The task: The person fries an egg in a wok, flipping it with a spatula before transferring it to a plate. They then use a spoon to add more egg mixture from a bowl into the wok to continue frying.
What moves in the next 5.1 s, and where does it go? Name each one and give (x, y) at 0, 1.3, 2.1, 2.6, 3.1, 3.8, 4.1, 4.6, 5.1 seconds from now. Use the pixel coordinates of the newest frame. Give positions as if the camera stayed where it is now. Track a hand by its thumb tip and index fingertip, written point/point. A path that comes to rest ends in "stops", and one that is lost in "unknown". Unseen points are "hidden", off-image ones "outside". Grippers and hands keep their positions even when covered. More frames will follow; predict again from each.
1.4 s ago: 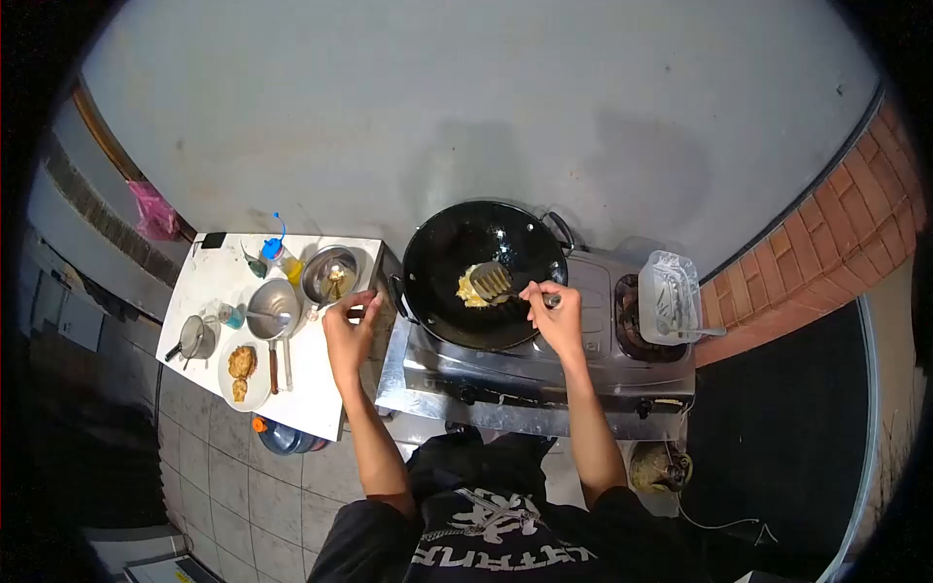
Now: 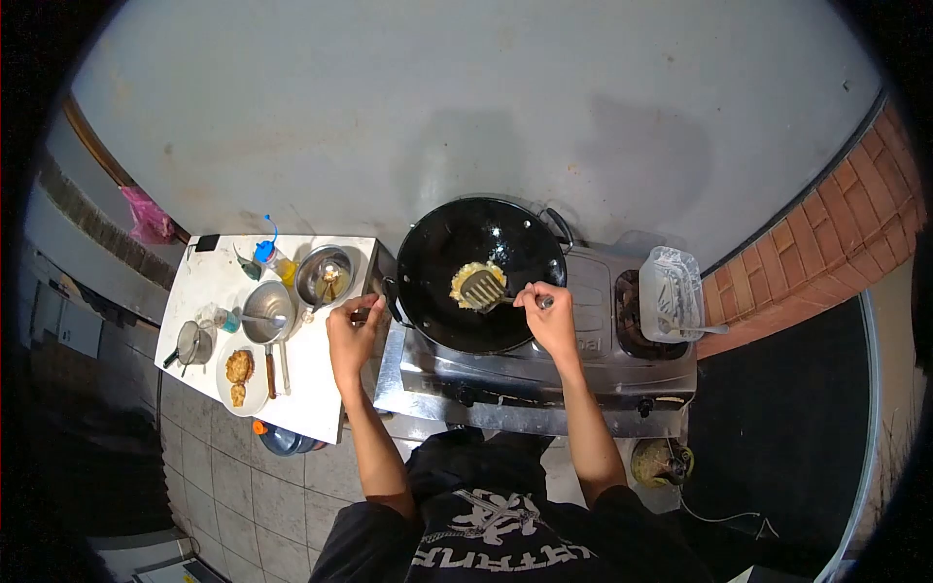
metal spoon: (324, 315) (323, 310) (328, 310) (343, 295) (336, 291) (344, 277) (347, 276) (343, 276) (338, 284)

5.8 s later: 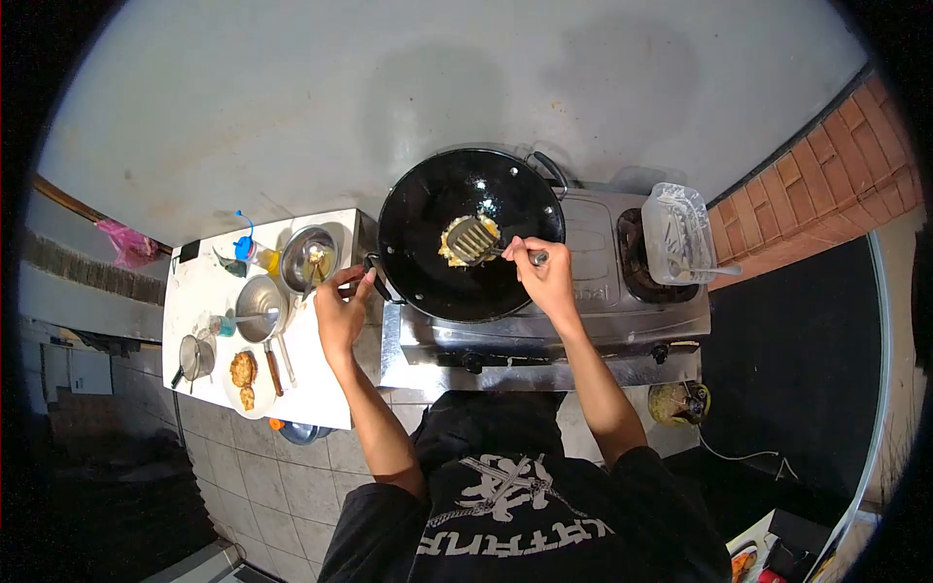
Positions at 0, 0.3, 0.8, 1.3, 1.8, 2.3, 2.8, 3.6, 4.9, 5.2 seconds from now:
slotted metal spatula: (496, 251) (495, 250) (496, 250) (496, 251) (492, 246) (492, 247) (492, 249) (509, 250) (508, 258) (533, 232)
left hand: (375, 271)/(360, 269) (375, 270)/(362, 270) (373, 272)/(358, 269) (373, 273)/(359, 274) (373, 268)/(362, 272) (374, 268)/(362, 272) (373, 268)/(362, 271) (359, 269)/(350, 267) (379, 298)/(361, 290) (388, 305)/(367, 297)
right hand: (514, 241)/(508, 256) (516, 241)/(511, 255) (515, 241)/(512, 253) (518, 241)/(511, 259) (512, 236)/(504, 252) (513, 238)/(509, 255) (513, 238)/(508, 253) (527, 229)/(523, 253) (518, 250)/(517, 265) (548, 222)/(547, 236)

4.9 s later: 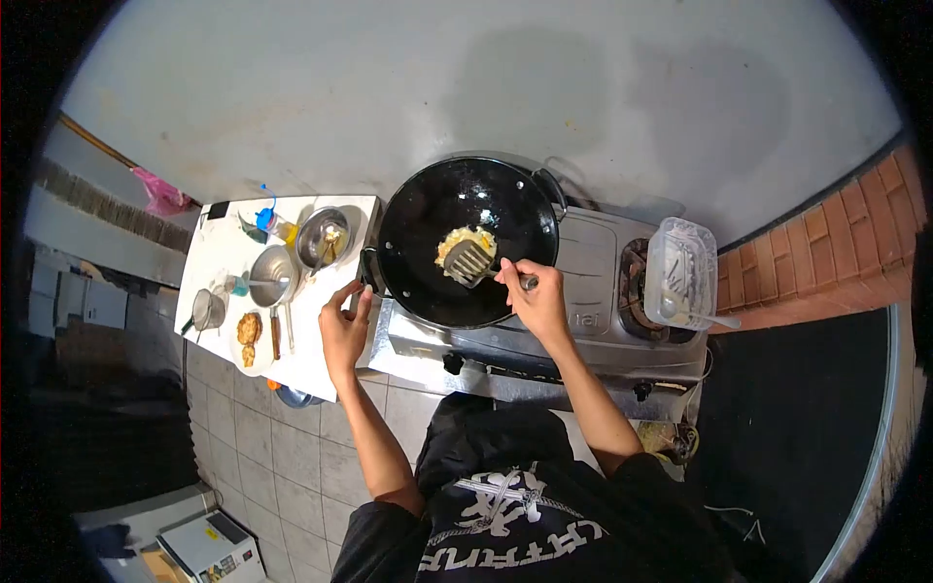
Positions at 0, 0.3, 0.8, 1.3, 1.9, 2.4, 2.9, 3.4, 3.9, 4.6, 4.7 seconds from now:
slotted metal spatula: (491, 273) (512, 252) (508, 266) (482, 289) (484, 275) (488, 268) (509, 258) (521, 268) (513, 272) (534, 266) (529, 271)
left hand: (367, 290)/(353, 279) (374, 298)/(358, 286) (372, 289)/(359, 284) (361, 266)/(352, 262) (366, 270)/(358, 266) (366, 270)/(357, 267) (369, 274)/(358, 268) (360, 286)/(344, 272) (366, 272)/(356, 266) stops
right hand: (502, 266)/(500, 280) (527, 245)/(527, 258) (498, 243)/(522, 249) (471, 256)/(493, 250) (502, 266)/(502, 270) (492, 283)/(497, 278) (527, 312)/(523, 290) (553, 325)/(553, 296) (549, 324)/(538, 302) (573, 287)/(570, 275) (569, 284)/(565, 275)

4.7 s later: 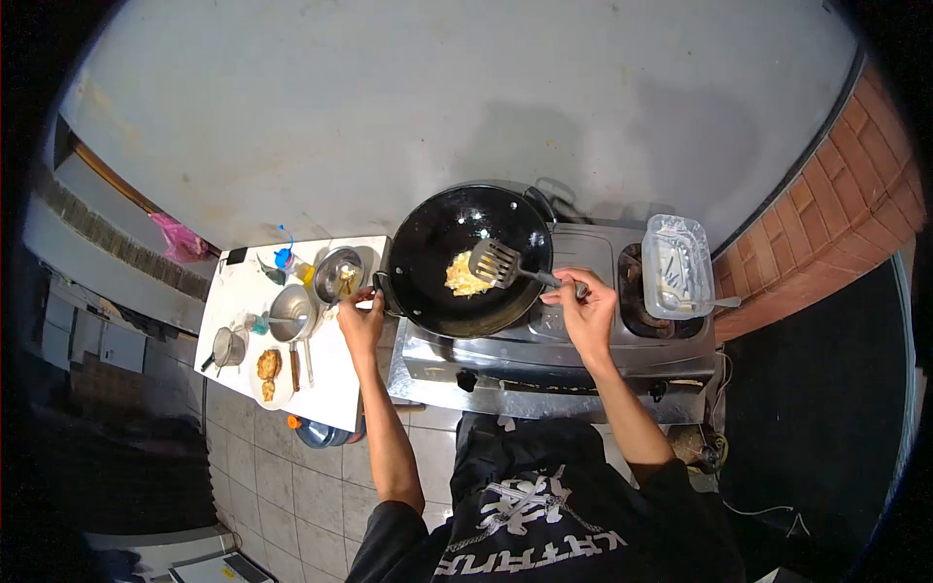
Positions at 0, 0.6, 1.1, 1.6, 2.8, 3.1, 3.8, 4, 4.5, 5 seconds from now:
slotted metal spatula: (525, 273) (504, 280) (516, 282) (514, 277) (485, 279) (482, 267) (490, 261) (490, 263) (481, 257) (470, 252)
pale yellow egg fritter: (468, 273) (468, 273) (468, 273) (468, 273) (465, 270) (459, 265) (449, 254) (450, 258) (443, 252) (433, 248)
right hand: (563, 280)/(557, 272) (525, 275)/(522, 277) (528, 273)/(526, 275) (527, 242)/(530, 246) (461, 239)/(482, 234) (479, 236)/(489, 235) (507, 250)/(504, 252) (514, 250)/(511, 248) (502, 245)/(497, 246) (495, 239)/(490, 238)

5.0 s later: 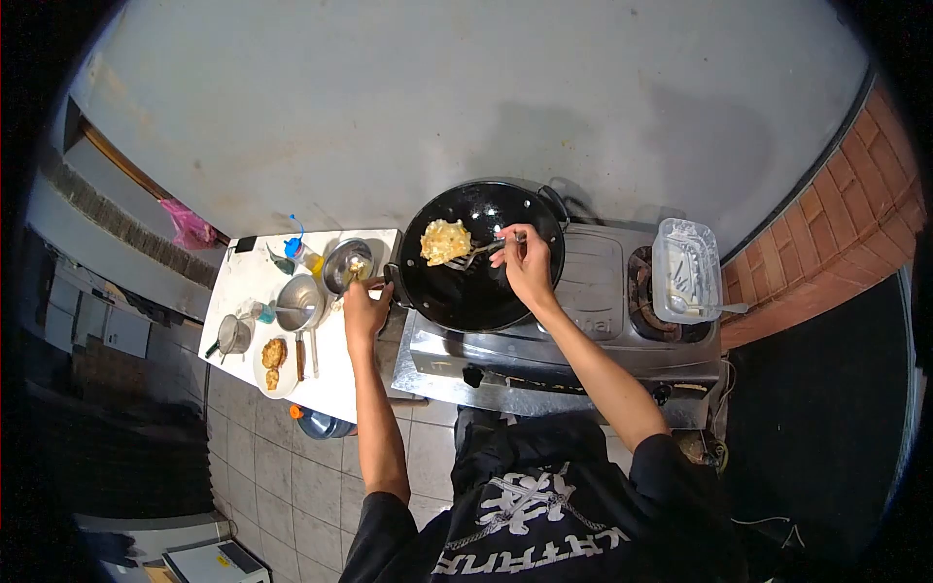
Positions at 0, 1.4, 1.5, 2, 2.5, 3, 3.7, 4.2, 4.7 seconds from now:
slotted metal spatula: (483, 248) (486, 247) (488, 248) (489, 241) (494, 243) (510, 249) (514, 254) (507, 250) (520, 260)
pale yellow egg fritter: (445, 242) (454, 245) (457, 248) (466, 259) (485, 268) (491, 271) (485, 269) stops
right hand: (508, 235)/(503, 235) (503, 234)/(499, 233) (498, 235)/(496, 235) (482, 220)/(489, 219) (466, 204)/(483, 200) (466, 202)/(492, 207) (480, 208)/(504, 214) (473, 207)/(498, 213) (460, 213)/(484, 209)

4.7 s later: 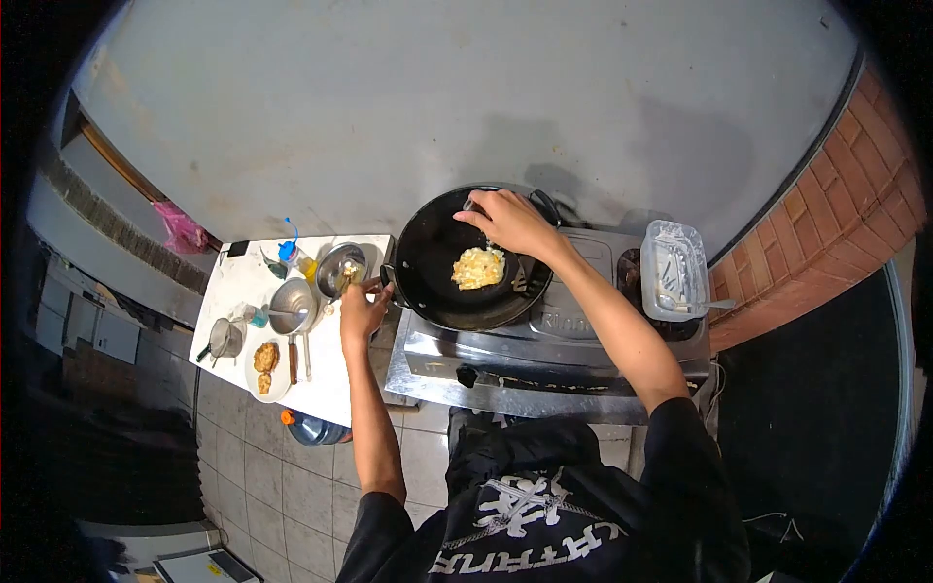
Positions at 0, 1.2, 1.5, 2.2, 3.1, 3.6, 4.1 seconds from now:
slotted metal spatula: (515, 258) (475, 212) (459, 205) (405, 209) (332, 214) (306, 253) (330, 258)
metal spoon: (350, 278) (343, 285) (332, 305) hidden hidden (331, 307) (345, 298)
left hand: (392, 286)/(379, 279) (387, 289)/(373, 284) (379, 297)/(364, 292) (378, 313)/(366, 305) (357, 303)/(358, 300) (336, 298)/(340, 308) (341, 300)/(349, 305)
right hand: (458, 212)/(480, 210) (475, 211)/(476, 200) (470, 220)/(465, 210) (429, 230)/(418, 217) (358, 245)/(346, 232) (317, 265)/(312, 254) (337, 262)/(336, 255)

